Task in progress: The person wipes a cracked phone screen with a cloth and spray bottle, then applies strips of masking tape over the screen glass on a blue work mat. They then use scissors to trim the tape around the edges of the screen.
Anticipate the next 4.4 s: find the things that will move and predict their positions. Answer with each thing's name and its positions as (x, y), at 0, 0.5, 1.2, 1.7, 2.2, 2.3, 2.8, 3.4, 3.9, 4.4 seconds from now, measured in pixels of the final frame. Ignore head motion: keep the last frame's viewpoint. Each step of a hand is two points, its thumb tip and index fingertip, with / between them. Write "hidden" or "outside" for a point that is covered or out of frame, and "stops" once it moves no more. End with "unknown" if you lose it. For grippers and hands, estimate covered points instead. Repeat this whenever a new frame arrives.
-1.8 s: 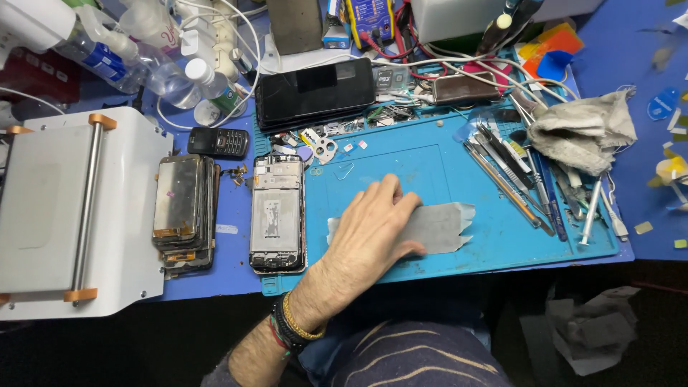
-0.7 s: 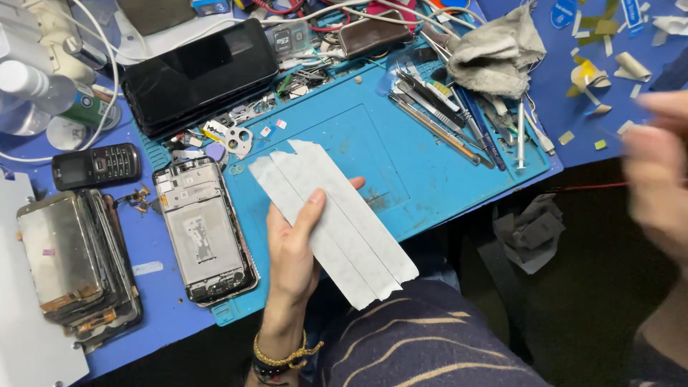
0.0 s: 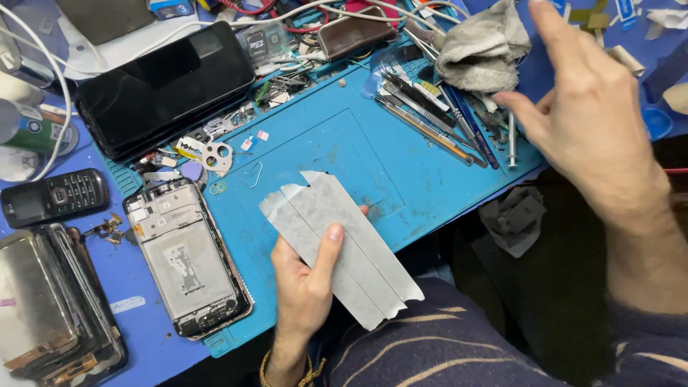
phone screen covered in masking tape: (341, 249) (339, 252) (347, 263) (337, 267) (315, 269) (318, 272) (312, 277) (320, 278) (332, 279) (337, 281)
small metal folding scissors: hidden hidden hidden (471, 78) (493, 102) (433, 172) (365, 225) (382, 235) (410, 185) (400, 196)
crumpled grey-white cloth: (483, 48) (457, 43) (417, 35) (388, 72) stops
left hand: (335, 227)/(340, 207) (333, 229)/(340, 210) (332, 237)/(344, 222) (327, 244)/(332, 220) (296, 244)/(281, 194) (299, 244)/(286, 195) (291, 245)/(309, 223) (307, 249)/(320, 227) (325, 253)/(341, 230) (331, 254)/(347, 228)
right hand: (505, 100)/(537, 12) (581, 23)/(579, 13) (462, 66)/(458, 10) (478, 94)/(475, 69) (494, 114)/(481, 90) (439, 171)/(421, 151) (385, 243)/(363, 217) (407, 240)/(389, 223) (434, 208)/(413, 176) (429, 225)/(411, 193)

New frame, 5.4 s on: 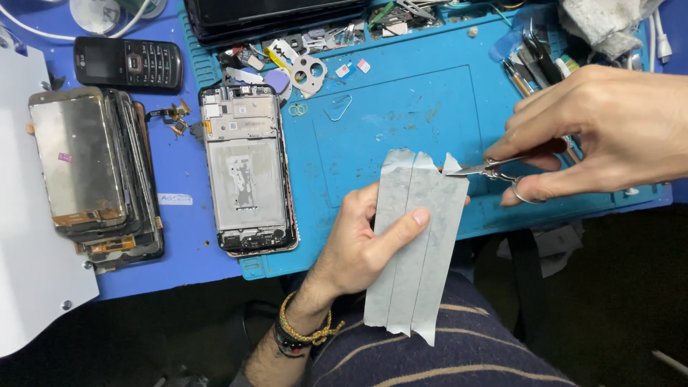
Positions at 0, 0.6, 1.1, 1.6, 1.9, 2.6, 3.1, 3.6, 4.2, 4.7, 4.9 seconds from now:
small metal folding scissors: (491, 172) (491, 170) (486, 171) (482, 168) (488, 154) (464, 173) (466, 166) (457, 176) (458, 167) (449, 176) (447, 173)
left hand: (424, 214)/(443, 190) (423, 213)/(442, 193) (427, 214)/(449, 197) (426, 213)/(447, 194) (424, 213)/(447, 193) (428, 217)/(445, 200) (427, 213)/(448, 197) (434, 221)/(438, 210) stops
right hand: (521, 206)/(493, 162) (520, 203)/(492, 162) (512, 208)/(485, 163) (518, 197)/(488, 164) (513, 194)/(490, 152) (493, 206)/(460, 167) (497, 194)/(464, 158) (482, 208)/(453, 163) (487, 196)/(456, 158) (483, 205)/(448, 163) (481, 201)/(449, 163)

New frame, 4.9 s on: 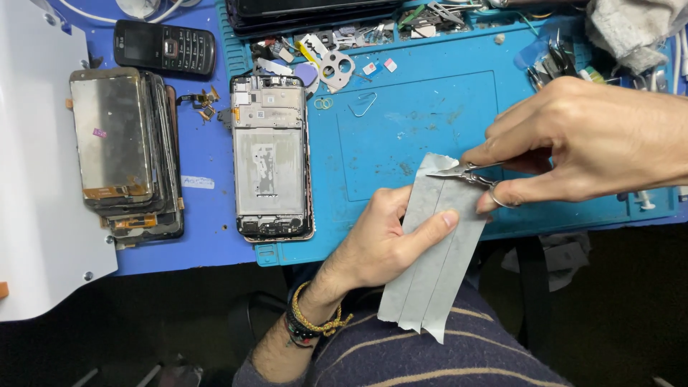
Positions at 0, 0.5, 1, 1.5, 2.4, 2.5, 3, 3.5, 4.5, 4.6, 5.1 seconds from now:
phone screen covered in masking tape: (435, 248) (438, 260) (433, 263) stops
small metal folding scissors: (467, 174) (473, 184) (481, 184) (483, 183) (478, 184) (478, 184) (482, 181) (473, 188) (477, 193) (478, 193) (485, 186)
left hand: (452, 220)/(459, 208) (459, 232)/(469, 217) (459, 236)/(473, 226) (460, 238)/(474, 226) (461, 241)/(473, 229) (461, 239)/(475, 228) (460, 238)/(475, 226) (463, 241)/(470, 229) (467, 242)/(461, 229) stops
right hand: (499, 204)/(469, 165) (506, 209)/(472, 171) (515, 215)/(480, 177) (510, 217)/(477, 177) (511, 215)/(473, 175) (512, 216)/(475, 175) (512, 213)/(474, 176) (503, 209)/(469, 173) (510, 224)/(485, 180) (512, 224)/(488, 181) (517, 215)/(484, 180)

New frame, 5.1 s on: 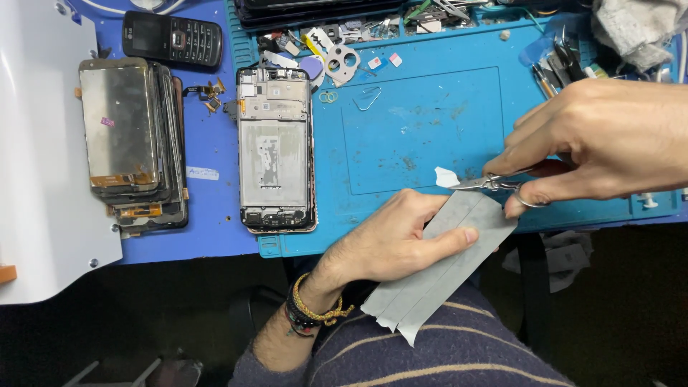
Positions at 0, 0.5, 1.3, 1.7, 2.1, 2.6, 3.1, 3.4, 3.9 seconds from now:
small metal folding scissors: (492, 183) (517, 185) (494, 199) (493, 196) (489, 192) (483, 192) (495, 161) (503, 179) (473, 184)
small scrap of masking tape: hidden hidden hidden hidden hidden hidden (446, 151) (455, 172) (435, 176)
left hand: (473, 239)/(465, 228) (471, 236)/(473, 224) (474, 251)/(461, 241) (473, 250)/(461, 243) (472, 245)/(471, 238) (471, 246)/(478, 228) (470, 240)/(476, 228) (471, 239)/(476, 226) (470, 238)/(470, 231)
right hand: (525, 212)/(491, 176) (539, 217)/(512, 171) (528, 237)/(494, 197) (532, 229)/(490, 191) (526, 226)/(488, 185) (515, 229)/(479, 185) (525, 202)/(487, 161) (521, 216)/(478, 166) (506, 218)/(469, 165)

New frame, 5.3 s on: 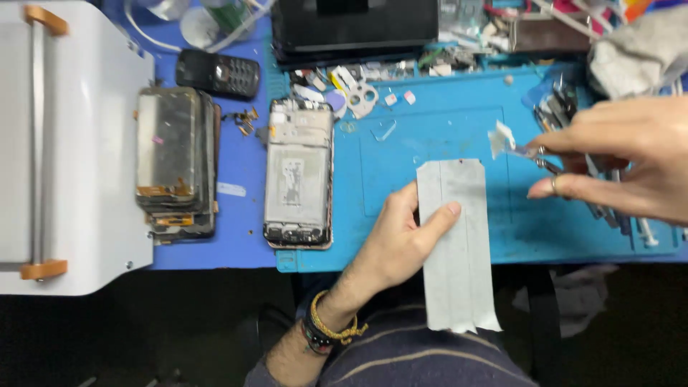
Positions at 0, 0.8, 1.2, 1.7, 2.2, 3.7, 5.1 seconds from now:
phone screen covered in masking tape: (457, 245) (455, 219) stops
small metal folding scissors: (537, 157) (478, 224) (498, 197) (516, 175) (511, 167) stops
small scrap of masking tape: (500, 140) (441, 224) (427, 211) hidden hidden (627, 259) hidden
left hand: (463, 211)/(465, 192) (467, 226)/(460, 178) (456, 215)/(456, 210) (454, 193)/(463, 154) (476, 223)/(512, 167) (439, 211)/(441, 205) (350, 200)/(334, 179)
right hand: (536, 195)/(528, 149) (509, 249)/(480, 207) (536, 222)/(513, 182) (526, 200)/(529, 165) (483, 207)/(459, 198) (653, 241)/(630, 238) (597, 341)/(599, 359)

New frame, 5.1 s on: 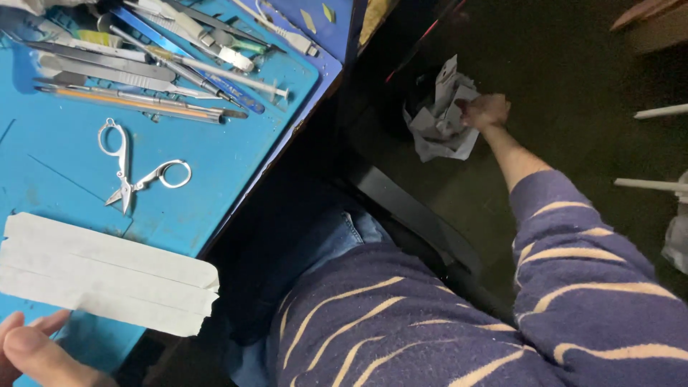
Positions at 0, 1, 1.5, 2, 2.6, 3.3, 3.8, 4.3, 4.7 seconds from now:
phone screen covered in masking tape: (107, 274) (107, 274) (62, 324) (98, 347) (30, 330) (17, 340) (16, 328) (4, 350) (11, 346)
small metal folding scissors: (135, 174) (135, 174) (135, 174) (135, 174) (96, 150) (115, 151) (104, 164) (141, 184) (178, 191)
left hand: (35, 343)/(26, 330) (83, 375)/(66, 366) outside outside outside outside outside outside outside
right hand: (461, 115)/(473, 125) (331, 164)/(345, 150) (128, 376)/(94, 280) (63, 310)/(40, 289) (97, 200)/(5, 210) (83, 197)/(27, 183) (57, 232)/(22, 199) (103, 220)/(47, 212) (132, 220)/(74, 226)

